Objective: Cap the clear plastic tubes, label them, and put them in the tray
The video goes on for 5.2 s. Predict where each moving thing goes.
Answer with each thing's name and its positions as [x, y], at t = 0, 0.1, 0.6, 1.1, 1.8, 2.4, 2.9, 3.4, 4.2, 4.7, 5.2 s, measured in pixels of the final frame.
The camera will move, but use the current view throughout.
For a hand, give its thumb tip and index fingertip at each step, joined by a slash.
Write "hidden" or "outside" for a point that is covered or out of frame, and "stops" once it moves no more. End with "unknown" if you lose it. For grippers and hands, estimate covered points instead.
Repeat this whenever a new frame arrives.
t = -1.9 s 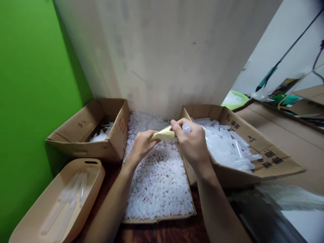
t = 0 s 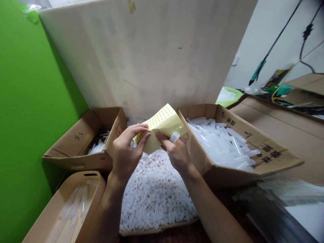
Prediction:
yellow label sheet: [161, 128] [162, 128] [164, 131] [164, 130] [162, 127] [160, 127] [161, 127] [159, 126] [161, 125] [155, 134] [150, 141]
clear plastic tube: [174, 138] [174, 139] [174, 139] [174, 138] [174, 138] [164, 143] [164, 144] [165, 144] [170, 142] [124, 175] hidden
left hand: [149, 134]/[149, 131] [148, 134]/[149, 133] [148, 133]/[149, 134] [149, 134]/[149, 133] [146, 134]/[146, 136] [160, 141]/[159, 144] [162, 142]/[161, 145] [164, 144]/[163, 143] [161, 143]/[160, 140] unknown
right hand: [156, 134]/[153, 132] [155, 134]/[153, 132] [156, 134]/[153, 133] [157, 133]/[152, 132] [156, 133]/[152, 132] [157, 141]/[148, 136] [156, 142]/[149, 138] [160, 143]/[153, 144] [159, 140]/[154, 141] [114, 172]/[106, 168] [117, 163]/[107, 151]

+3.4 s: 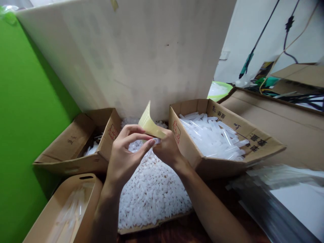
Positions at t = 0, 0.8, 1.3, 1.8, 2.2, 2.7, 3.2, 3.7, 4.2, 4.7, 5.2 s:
yellow label sheet: [150, 124] [151, 122] [146, 132] [143, 139] [146, 165] [148, 192] stops
clear plastic tube: [156, 140] [161, 138] [114, 173] hidden hidden hidden hidden hidden hidden hidden hidden
clear plastic tube: hidden hidden hidden hidden hidden [218, 122] [151, 125] [146, 127] [148, 128] [152, 135] [153, 130]
small white nozzle tip: hidden hidden hidden hidden hidden hidden [142, 135] [133, 129] [138, 129] [146, 137] [145, 133]
small translucent cap: hidden hidden hidden hidden hidden hidden hidden hidden hidden [145, 147] [138, 136]
right hand: [152, 140]/[145, 141] [151, 137]/[146, 139] [104, 172]/[96, 169] [101, 161]/[92, 150] [212, 153]/[206, 152] [215, 125]/[211, 122] [152, 121]/[154, 122] [147, 124]/[146, 126] [149, 123]/[147, 128] [153, 132]/[149, 134] [156, 131]/[149, 130]

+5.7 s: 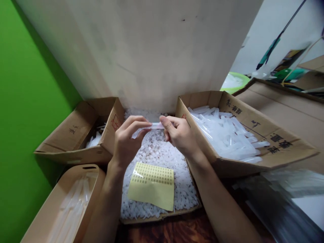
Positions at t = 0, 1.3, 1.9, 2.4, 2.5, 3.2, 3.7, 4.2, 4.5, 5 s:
yellow label sheet: [151, 186] [151, 186] [151, 186] [151, 186] [151, 186] [135, 129] [151, 123] [163, 116] stops
clear plastic tube: [159, 126] [160, 127] [177, 116] [210, 127] [234, 122] [179, 120] [168, 129] [172, 127] stops
small translucent cap: [148, 126] [148, 129] [168, 124] hidden hidden hidden hidden hidden hidden hidden
left hand: [153, 128]/[151, 124] [152, 129]/[152, 131] [160, 147]/[162, 152] [156, 153]/[156, 155] [157, 163]/[157, 158] [126, 117]/[126, 117] [137, 119]/[134, 114] [150, 127]/[150, 125] stops
right hand: [158, 116]/[162, 132] [160, 121]/[158, 126] [176, 108]/[171, 114] [203, 113]/[200, 140] [236, 103]/[228, 135] [158, 124]/[167, 119] [147, 131]/[147, 126] [151, 128]/[153, 124] stops

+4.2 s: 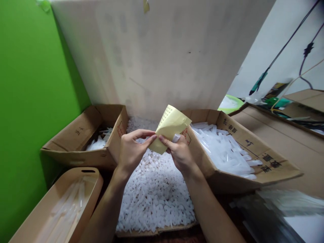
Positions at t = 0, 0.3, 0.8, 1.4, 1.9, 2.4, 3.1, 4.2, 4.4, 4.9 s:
yellow label sheet: [169, 128] [170, 127] [173, 127] [177, 127] [179, 126] [180, 127] [179, 128] [175, 128] stops
left hand: [157, 136]/[156, 134] [157, 135]/[156, 135] [158, 136]/[156, 135] [159, 136]/[156, 135] [159, 135]/[156, 136] [159, 137]/[156, 136] [159, 137]/[161, 135] [158, 140]/[161, 139] stops

